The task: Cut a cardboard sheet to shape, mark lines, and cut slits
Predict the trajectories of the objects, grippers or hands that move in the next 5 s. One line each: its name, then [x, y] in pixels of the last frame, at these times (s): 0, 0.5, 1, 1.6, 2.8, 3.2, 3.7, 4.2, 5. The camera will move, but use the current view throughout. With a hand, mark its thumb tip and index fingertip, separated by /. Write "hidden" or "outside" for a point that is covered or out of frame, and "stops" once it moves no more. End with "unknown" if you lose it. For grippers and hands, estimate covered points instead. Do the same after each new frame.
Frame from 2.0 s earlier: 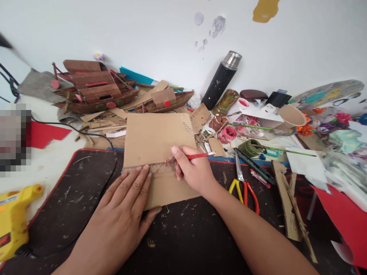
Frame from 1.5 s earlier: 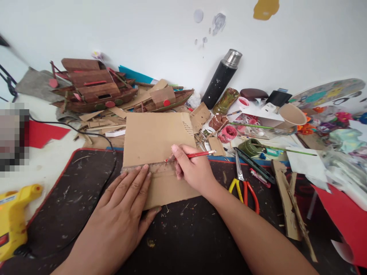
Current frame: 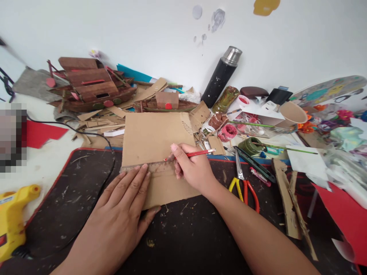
red pencil: [190, 155] [189, 155] [189, 155] [189, 156] [203, 160] [203, 161] [201, 161] stops
clear plastic ruler: [157, 167] [156, 167] [156, 166] [156, 167] [159, 168] [160, 161] [159, 154] stops
left hand: [158, 208]/[154, 170] [158, 208]/[154, 170] [158, 208]/[154, 169] [158, 209]/[155, 169] [160, 210]/[154, 171] [159, 199]/[151, 165] [156, 191]/[152, 157] [157, 190]/[152, 159] [157, 190]/[152, 160]
right hand: [170, 144]/[172, 162] [170, 144]/[170, 163] [171, 143]/[173, 162] [170, 145]/[171, 163] [182, 145]/[179, 163] [184, 146]/[177, 162] [183, 147]/[175, 162] [180, 146]/[176, 165] [178, 149]/[174, 168]

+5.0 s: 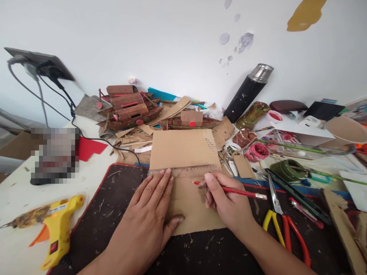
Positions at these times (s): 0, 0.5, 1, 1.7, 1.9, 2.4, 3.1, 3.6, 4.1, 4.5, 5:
red pencil: [228, 189] [227, 190] [226, 190] [225, 190] [225, 190] [225, 190] [229, 182] [225, 176] [213, 164] stops

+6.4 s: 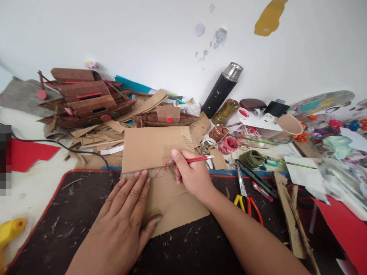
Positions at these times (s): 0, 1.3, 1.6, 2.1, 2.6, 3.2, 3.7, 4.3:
red pencil: [189, 160] [189, 161] [189, 161] [190, 161] [198, 160] [201, 163] [199, 165] [198, 165]
clear plastic ruler: [157, 172] [156, 172] [156, 172] [156, 172] [159, 173] [160, 160] stops
left hand: [159, 217]/[153, 178] [159, 218]/[153, 178] [159, 218]/[153, 178] [159, 219]/[154, 178] [160, 217]/[155, 177] [156, 196]/[150, 163] [159, 195]/[151, 162] [158, 193]/[153, 161]
right hand: [172, 149]/[173, 168] [172, 150]/[173, 168] [171, 150]/[172, 168] [173, 149]/[173, 167] [181, 146]/[176, 163] [185, 149]/[179, 166] [182, 151]/[177, 167] [180, 152]/[175, 168]

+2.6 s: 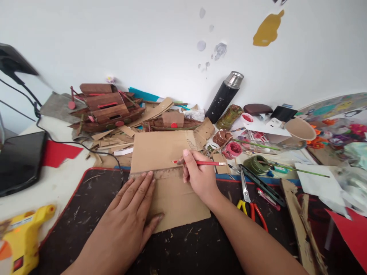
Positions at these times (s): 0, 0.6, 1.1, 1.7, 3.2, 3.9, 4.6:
red pencil: [200, 163] [202, 166] [201, 167] [199, 168] [201, 160] [190, 151] [189, 153]
clear plastic ruler: [163, 173] [165, 162] [165, 160] [166, 160] [163, 159] stops
left hand: [163, 215]/[160, 177] [161, 196]/[156, 164] [163, 194]/[157, 164] stops
right hand: [184, 149]/[180, 165] [187, 152]/[182, 168] [185, 154]/[180, 169] [182, 154]/[178, 170] [184, 145]/[181, 162] [175, 140]/[175, 155] [174, 142]/[173, 158]

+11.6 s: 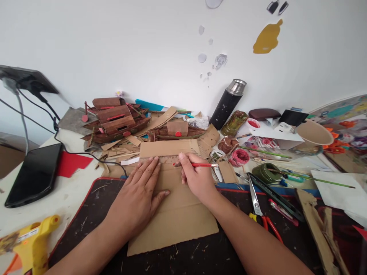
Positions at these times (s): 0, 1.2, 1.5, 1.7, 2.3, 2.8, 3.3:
right hand: [179, 152]/[176, 167] [180, 152]/[176, 167] [180, 152]/[178, 166] [181, 150]/[179, 165] [184, 147]/[181, 161] stops

